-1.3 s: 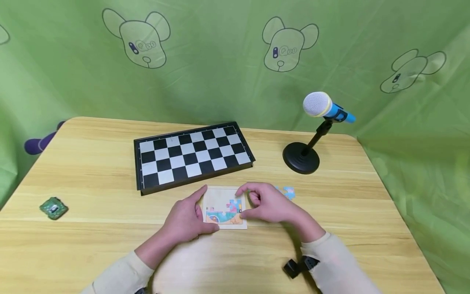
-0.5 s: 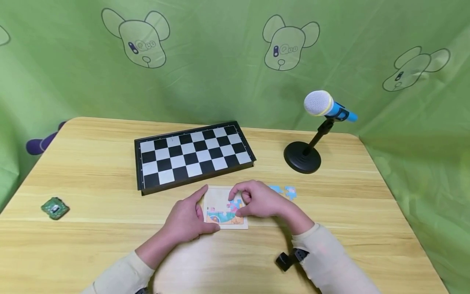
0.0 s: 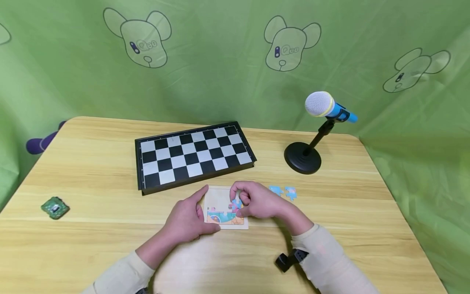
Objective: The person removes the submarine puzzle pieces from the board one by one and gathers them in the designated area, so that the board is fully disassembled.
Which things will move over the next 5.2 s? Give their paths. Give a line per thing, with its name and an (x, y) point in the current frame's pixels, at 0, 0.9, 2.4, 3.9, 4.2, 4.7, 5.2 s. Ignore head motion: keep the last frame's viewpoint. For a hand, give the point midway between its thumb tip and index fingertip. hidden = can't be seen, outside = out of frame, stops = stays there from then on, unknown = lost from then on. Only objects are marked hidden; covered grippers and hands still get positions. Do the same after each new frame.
blue and pink puzzle piece: (237, 203) (233, 209) (285, 205) hidden hidden (292, 207) (292, 207)
right hand: (245, 206) (250, 209) (300, 206) (291, 205) (274, 203) (241, 205) (227, 211)

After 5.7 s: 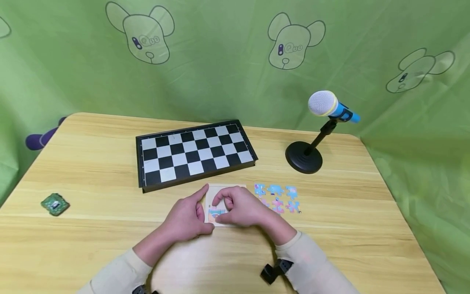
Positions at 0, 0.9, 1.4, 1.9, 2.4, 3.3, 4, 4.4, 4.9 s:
orange and teal corner puzzle piece: (215, 214) (216, 213) (218, 212) (216, 214) (217, 212) (246, 213) (262, 222) (261, 223) hidden
right hand: (226, 212) (228, 213) (230, 207) (232, 210) (230, 213) (260, 213) (275, 225) (274, 222) (250, 213)

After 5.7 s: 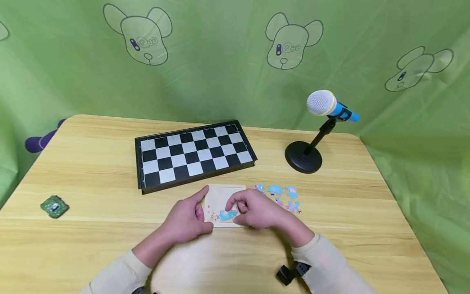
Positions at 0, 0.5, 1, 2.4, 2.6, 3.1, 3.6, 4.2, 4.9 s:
teal edge puzzle piece: (226, 216) (226, 218) (225, 219) (272, 220) (277, 221) stops
right hand: (242, 214) (241, 216) (240, 218) (286, 222) (290, 223) (292, 227) (286, 220) (256, 216) (247, 212)

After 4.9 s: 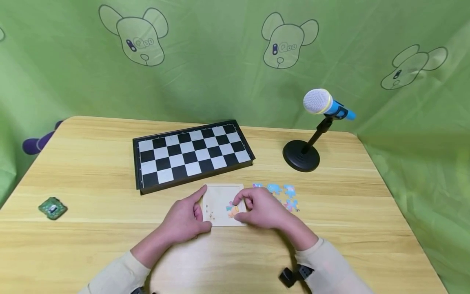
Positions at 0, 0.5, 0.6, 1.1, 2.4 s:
orange corner puzzle piece with pink tab: (233, 211) (236, 211) (239, 211) (260, 212) hidden
right hand: (246, 211) (249, 211) (252, 211) (273, 212) unknown

